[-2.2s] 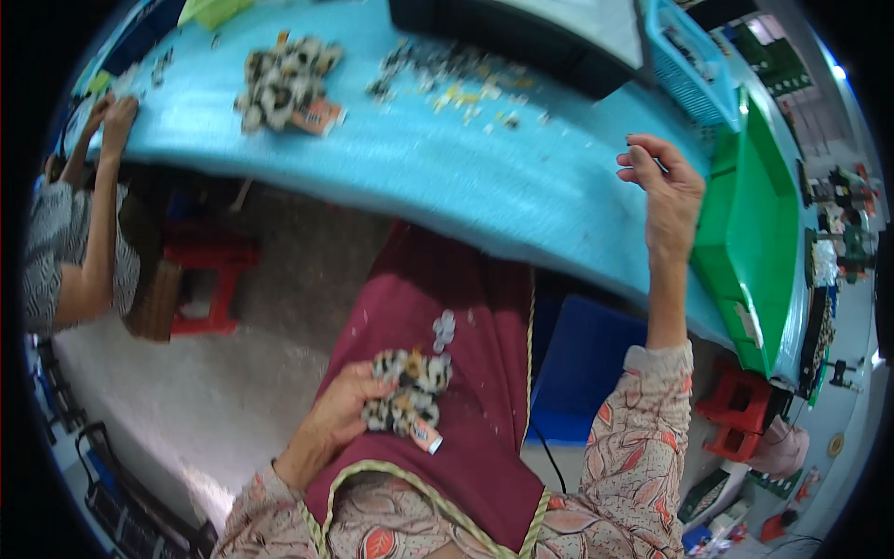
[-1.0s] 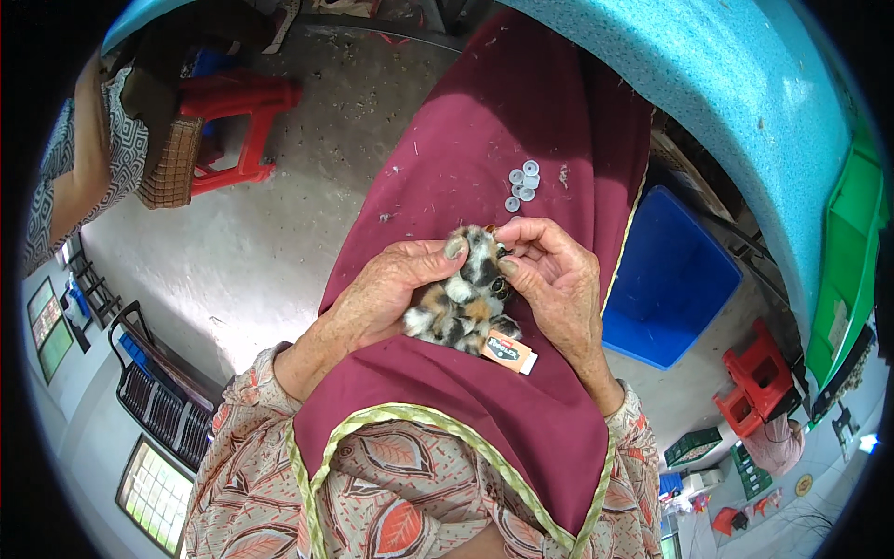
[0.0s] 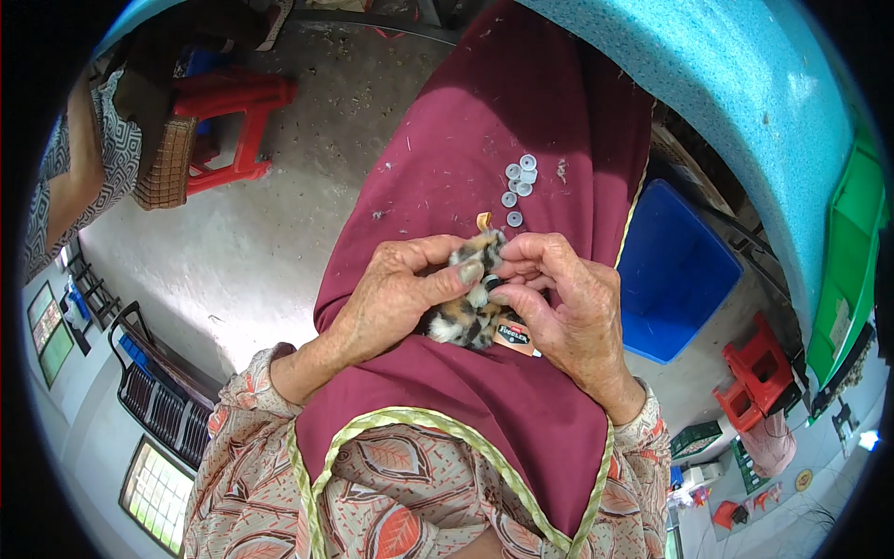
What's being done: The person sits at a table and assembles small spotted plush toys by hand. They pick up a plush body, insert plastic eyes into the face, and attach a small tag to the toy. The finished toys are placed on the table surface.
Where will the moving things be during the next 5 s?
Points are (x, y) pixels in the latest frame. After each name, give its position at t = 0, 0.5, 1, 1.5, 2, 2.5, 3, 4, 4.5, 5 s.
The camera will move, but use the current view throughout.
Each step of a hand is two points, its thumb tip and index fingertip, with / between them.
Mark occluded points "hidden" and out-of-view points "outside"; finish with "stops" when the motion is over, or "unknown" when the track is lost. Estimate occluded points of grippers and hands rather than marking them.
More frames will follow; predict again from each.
spotted plush toy with tag: (469, 291) (478, 306) (483, 300) (484, 294) (492, 294) (496, 297) (478, 296) (488, 294) (490, 297) (487, 309)
small black-and-white plastic face piece: (492, 284) (496, 285) (500, 286) (536, 290) (525, 234) (529, 224) (509, 225) (510, 295) hidden hidden
left hand: (474, 267)/(485, 256) (474, 318)/(488, 285) (481, 276)/(496, 261) (481, 269)/(502, 253) (488, 260)/(509, 257) (486, 289)/(508, 264) (468, 268)/(492, 268) (484, 280)/(500, 263) (492, 317)/(495, 283) (489, 326)/(496, 290)
right hand: (502, 286)/(513, 251) (512, 296)/(511, 272) (512, 300)/(513, 265) (530, 302)/(538, 277) (520, 249)/(528, 223) (524, 239)/(534, 215) (506, 240)/(516, 213) (515, 307)/(518, 280) (515, 302)/(518, 286) (513, 288)/(509, 241)

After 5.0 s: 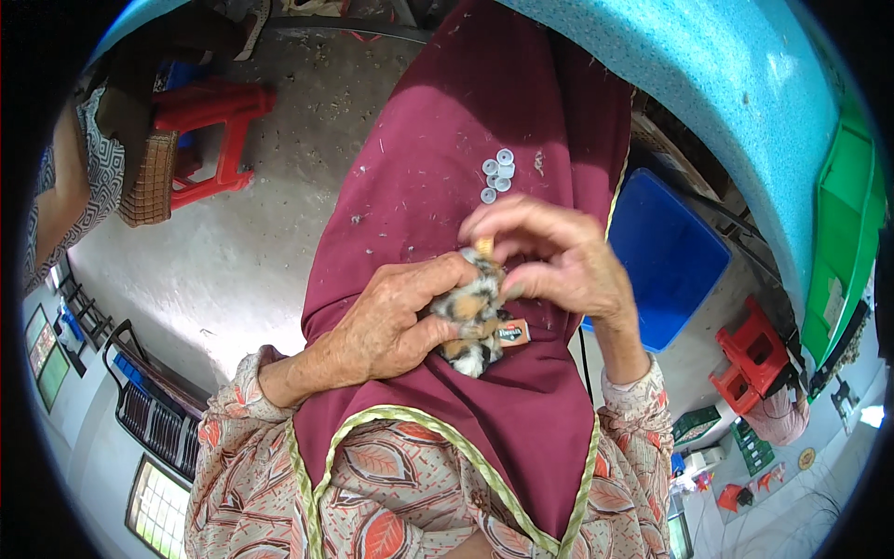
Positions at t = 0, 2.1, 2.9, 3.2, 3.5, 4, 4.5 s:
spotted plush toy with tag: (469, 307) (404, 346) (453, 350) (446, 357) (449, 347) (443, 351) (448, 343)
translucent plastic washer: (495, 214) (495, 214) hidden hidden hidden (426, 309) (427, 303)
left hand: (473, 325)/(478, 288) (398, 334)/(379, 325) (431, 345)/(447, 340) (428, 356)/(438, 354) (424, 351)/(437, 349) (422, 349)/(435, 345) (417, 333)/(433, 324)
right hand: (495, 285)/(488, 238) (444, 364)/(440, 367) (507, 225)/(502, 199) (488, 231)/(490, 213) (426, 291)/(424, 290) (429, 295)/(424, 297) (441, 298)/(431, 292)

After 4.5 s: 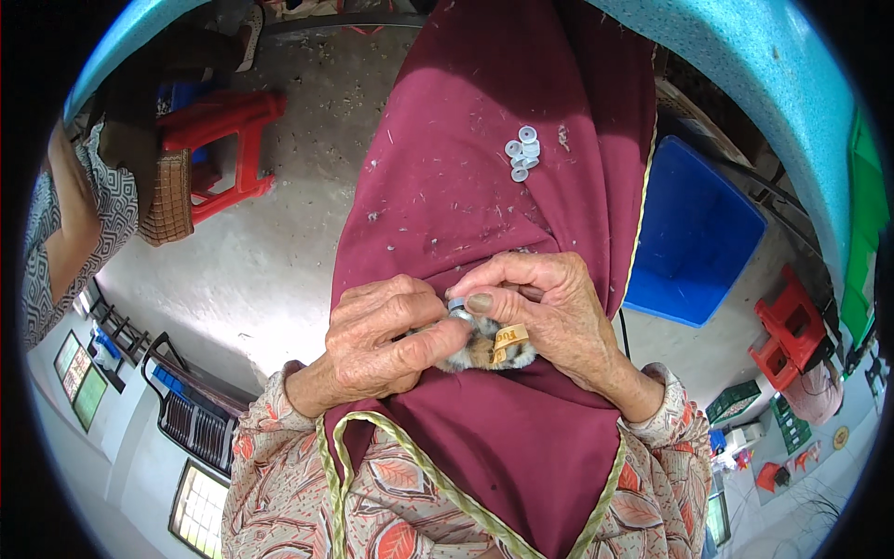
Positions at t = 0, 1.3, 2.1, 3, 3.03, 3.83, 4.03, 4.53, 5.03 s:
spotted plush toy with tag: (481, 344) (462, 247) (453, 244) (456, 239) (450, 242) (453, 255) (450, 255) (453, 255) (456, 267)
left hand: (447, 334)/(462, 327) (453, 234)/(458, 217) (438, 233)/(447, 210) (437, 235)/(448, 210) (439, 234)/(449, 211) (444, 249)/(447, 221) (430, 253)/(442, 226) (428, 250)/(443, 227) (449, 264)/(462, 225)
right hand: (470, 297)/(459, 290) (464, 225)/(459, 225) (445, 243)/(469, 222) (459, 232)/(465, 209) (458, 234)/(464, 210) (446, 257)/(464, 230) (445, 258)/(464, 237) (444, 253)/(463, 229) (503, 240)/(492, 229)

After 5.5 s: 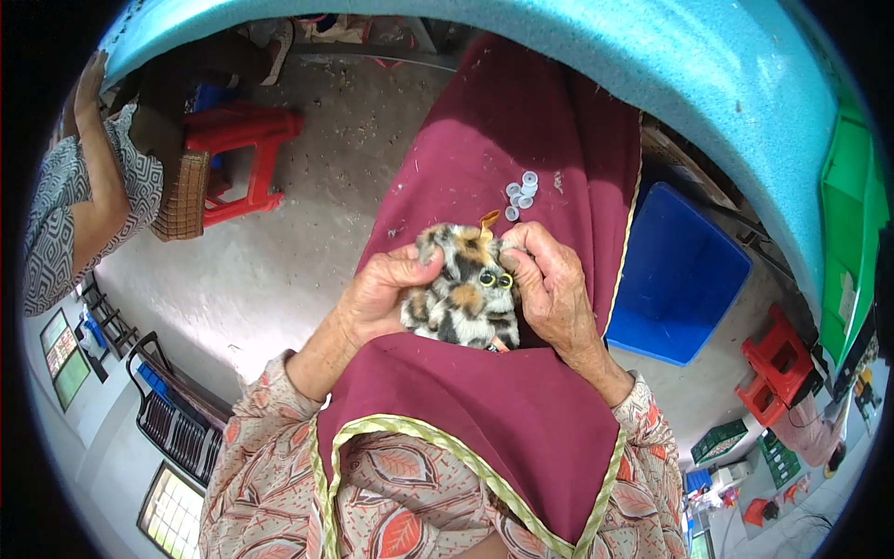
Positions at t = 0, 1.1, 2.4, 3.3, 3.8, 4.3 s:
spotted plush toy with tag: (462, 286) (489, 268) outside outside outside hidden
left hand: (438, 259)/(477, 241) (477, 283)/(484, 245) outside outside outside unknown
right hand: (507, 248)/(510, 254) (506, 227)/(501, 225) (517, 238)/(516, 229) (527, 208)/(531, 196) (514, 232)/(509, 217) (529, 234)/(530, 226)

